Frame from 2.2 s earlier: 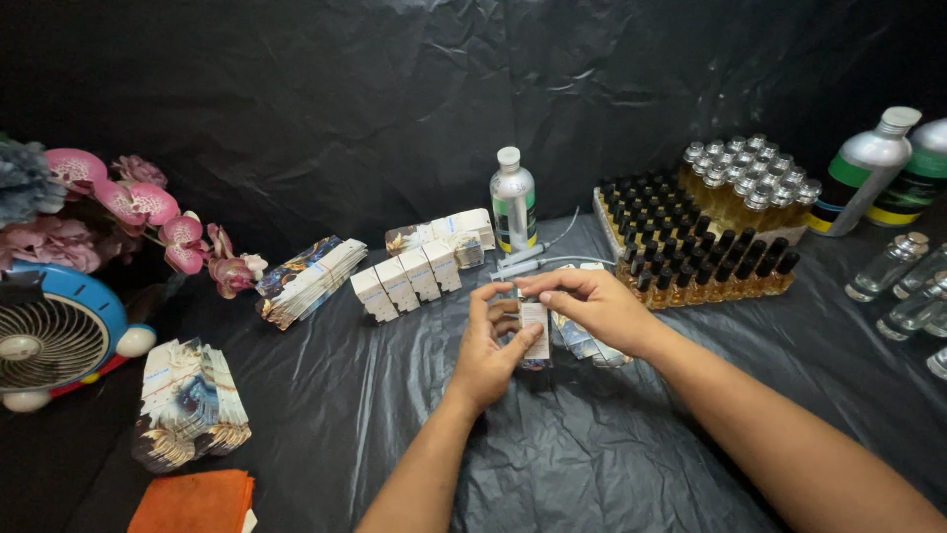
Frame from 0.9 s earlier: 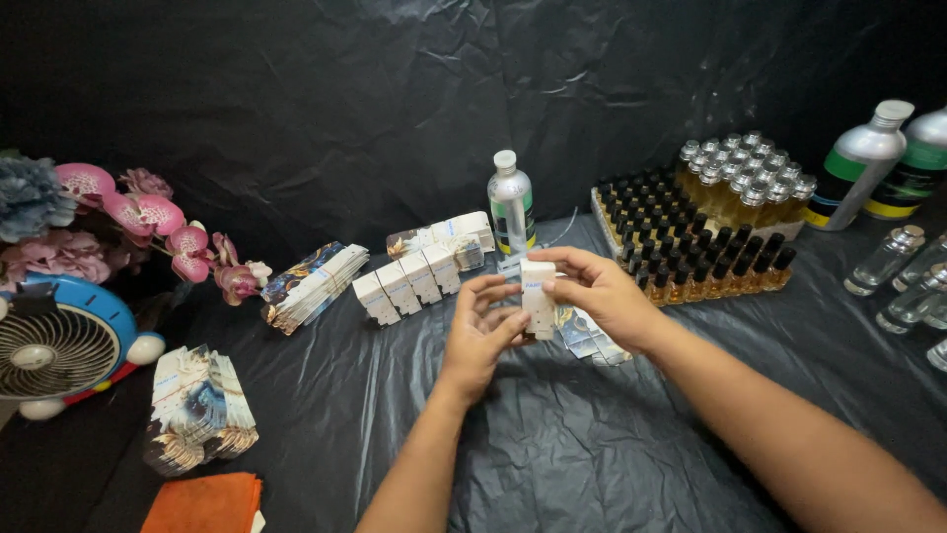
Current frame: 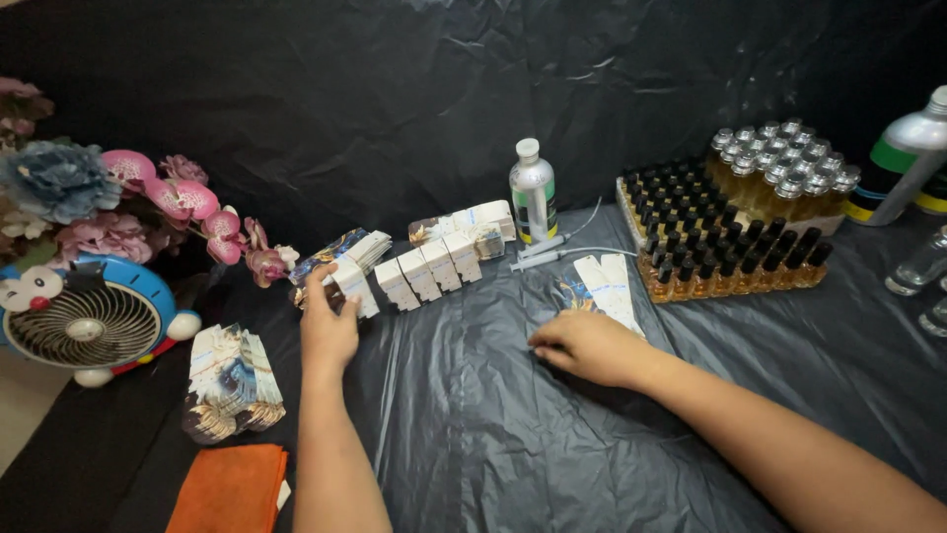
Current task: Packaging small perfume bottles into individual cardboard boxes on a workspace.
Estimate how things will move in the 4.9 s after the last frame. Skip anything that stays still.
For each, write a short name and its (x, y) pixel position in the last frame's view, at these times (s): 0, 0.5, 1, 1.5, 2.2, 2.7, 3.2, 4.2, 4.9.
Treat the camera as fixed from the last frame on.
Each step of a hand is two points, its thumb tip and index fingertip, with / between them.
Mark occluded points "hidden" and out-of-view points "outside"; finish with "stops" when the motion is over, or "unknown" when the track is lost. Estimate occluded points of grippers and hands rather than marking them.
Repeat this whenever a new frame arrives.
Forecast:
left hand: (357, 297)/(337, 264) (376, 305)/(349, 275) (374, 306)/(349, 275) (374, 306)/(349, 276) (377, 305)/(354, 273) (381, 311)/(344, 274) (431, 291)/(435, 280) (490, 302)/(477, 284) (485, 302)/(473, 256)
right hand: (537, 353)/(536, 346) (536, 352)/(532, 346) (536, 351)/(532, 345) (538, 350)/(532, 345) (535, 351)/(531, 346) (583, 305)/(586, 284) (584, 313)/(590, 295) stops

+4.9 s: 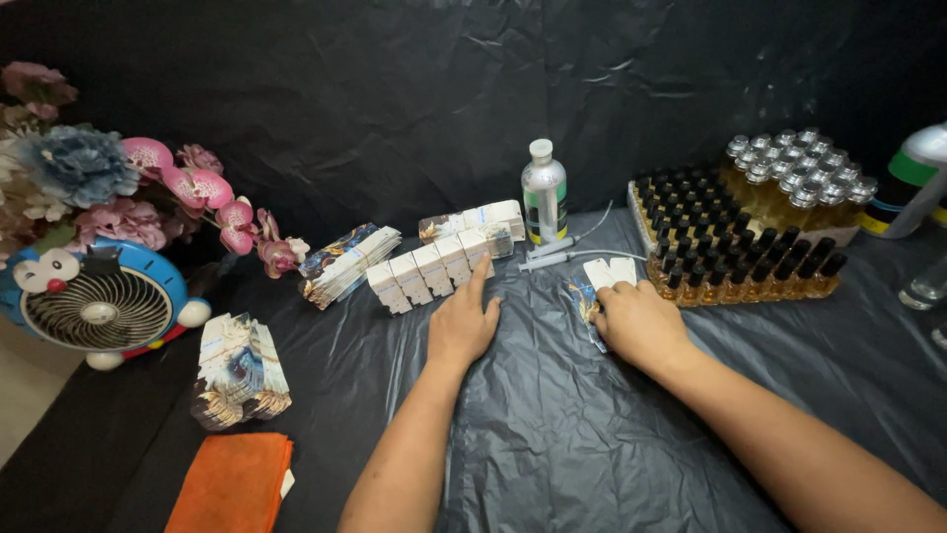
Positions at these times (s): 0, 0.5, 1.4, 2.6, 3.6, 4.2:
left hand: (495, 300)/(484, 254) (496, 302)/(483, 254) (459, 261)/(445, 235) (456, 256)/(447, 238) (546, 315)/(539, 312) (585, 305)/(557, 285)
right hand: (597, 315)/(604, 302) (599, 313)/(604, 302) (598, 312)/(605, 304) (599, 313)/(604, 304) (590, 334)/(599, 266) (585, 289)/(582, 257)

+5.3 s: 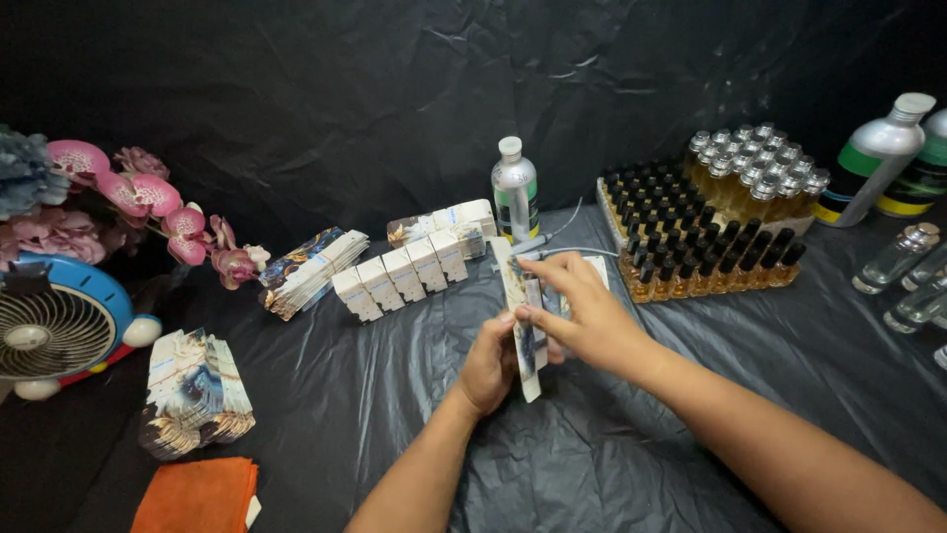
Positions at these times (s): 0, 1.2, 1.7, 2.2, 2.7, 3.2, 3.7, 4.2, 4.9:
small printed cardboard perfume box: (522, 318) (549, 301) (540, 298) (544, 298) (527, 291) (507, 307) (494, 297) (513, 308) (534, 322)
left hand: (511, 314)/(542, 315) (559, 328)/(557, 324) (550, 313)/(543, 317) (554, 326)/(545, 329) (558, 336)/(514, 276) (558, 333)/(503, 269) (539, 324)/(486, 274) (553, 329)/(483, 267) (544, 328)/(515, 271)
right hand: (523, 315)/(518, 260) (550, 302)/(564, 283) (548, 308)/(551, 251) (550, 287)/(556, 248) (551, 269)/(559, 245) (533, 296)/(532, 286) (535, 280)/(541, 250) (528, 308)/(527, 253) (534, 301)/(525, 257)

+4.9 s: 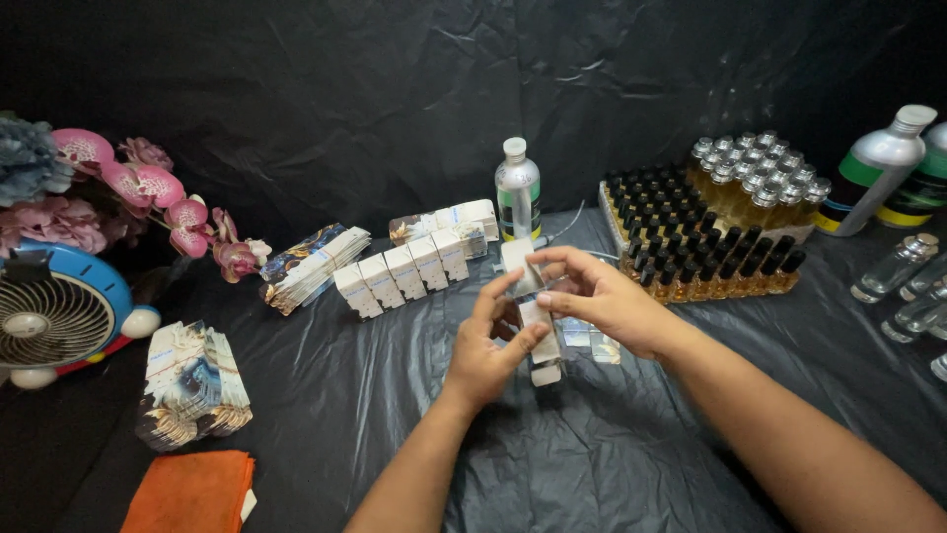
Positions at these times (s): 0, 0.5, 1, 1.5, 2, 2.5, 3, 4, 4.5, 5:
small printed cardboard perfume box: (536, 323) (537, 328) (539, 336) (557, 351) (556, 353) (552, 350) (542, 341) (504, 291) (537, 289) (539, 311)
left hand: (545, 329)/(517, 271) (546, 327)/(512, 284) (543, 323)/(530, 289) (561, 342)/(551, 305) (560, 340)/(550, 303) (559, 337)/(547, 299) (548, 328)/(513, 297) (486, 283)/(465, 264) (527, 302)/(502, 274) (555, 338)/(531, 305)
right hand: (537, 302)/(528, 258) (541, 301)/(528, 277) (542, 303)/(530, 279) (549, 275)/(545, 242) (553, 267)/(537, 265) (561, 259)/(550, 271) (551, 271)/(526, 273) (539, 294)/(536, 244) (569, 262)/(569, 233) (574, 262)/(566, 235)

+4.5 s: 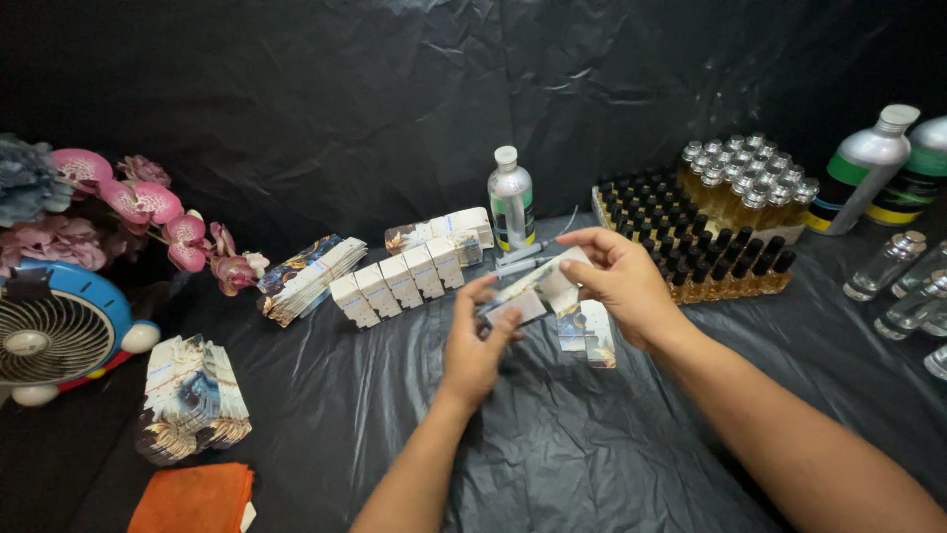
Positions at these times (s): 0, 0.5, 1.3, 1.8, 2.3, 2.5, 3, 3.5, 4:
small printed cardboard perfume box: (528, 295) (530, 316) (507, 308) (509, 312) (528, 315) (531, 317) (542, 327) stops
small amber perfume bottle with black cap: hidden hidden hidden (771, 246) (636, 215) (565, 276) (555, 298) (541, 305) hidden
left hand: (518, 308)/(494, 281) (548, 343)/(523, 310) (533, 324)/(513, 305) (529, 330)/(512, 306) (554, 338)/(521, 317) (565, 342)/(523, 312) (562, 348)/(534, 313) (556, 347)/(527, 295) (551, 343)/(517, 283)
right hand: (558, 267)/(558, 239) (563, 268)/(555, 241) (770, 244)/(777, 240) (782, 227)/(788, 222) (662, 202)/(648, 179) (582, 263)/(567, 238) (560, 274)/(545, 253) (542, 300)/(525, 287) (539, 301)/(523, 260)

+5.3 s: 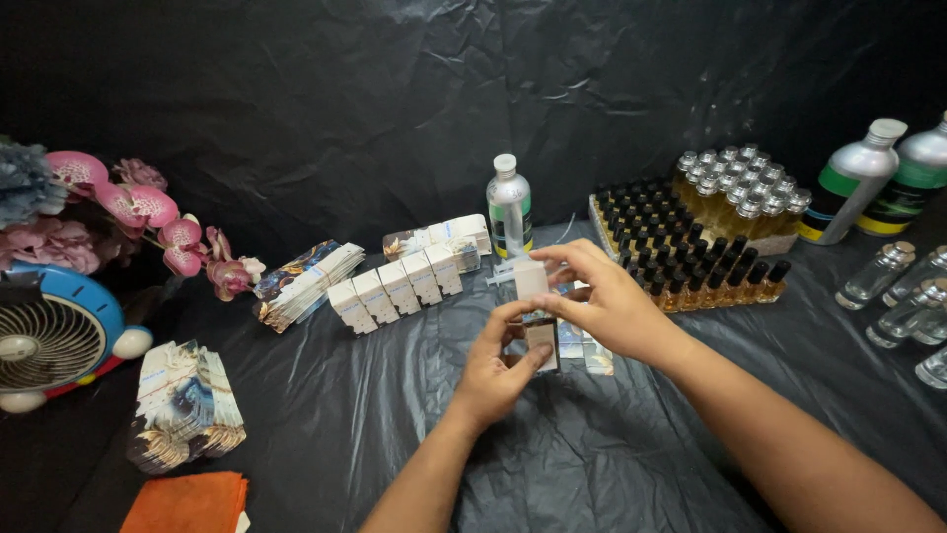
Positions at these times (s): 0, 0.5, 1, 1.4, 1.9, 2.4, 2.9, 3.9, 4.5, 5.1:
small printed cardboard perfume box: (539, 341) (548, 352) (553, 347) (548, 342) (540, 334) (533, 330) (522, 316) (523, 305) (494, 300) (288, 316)
left hand: (550, 348)/(533, 305) (559, 357)/(545, 316) (562, 357)/(547, 313) (556, 352)/(541, 306) (549, 344)/(518, 300) (539, 339)/(504, 298) (530, 331)/(486, 289) (533, 327)/(506, 303) (498, 309)/(468, 271) (297, 319)/(259, 301)
right hand: (538, 299)/(535, 252) (552, 286)/(532, 273) (535, 289)/(536, 271) (545, 286)/(535, 272) (551, 282)/(531, 276) (546, 290)/(522, 284) (537, 302)/(520, 290) (538, 286)/(527, 259) (535, 303)/(524, 280) (532, 374)/(529, 358)

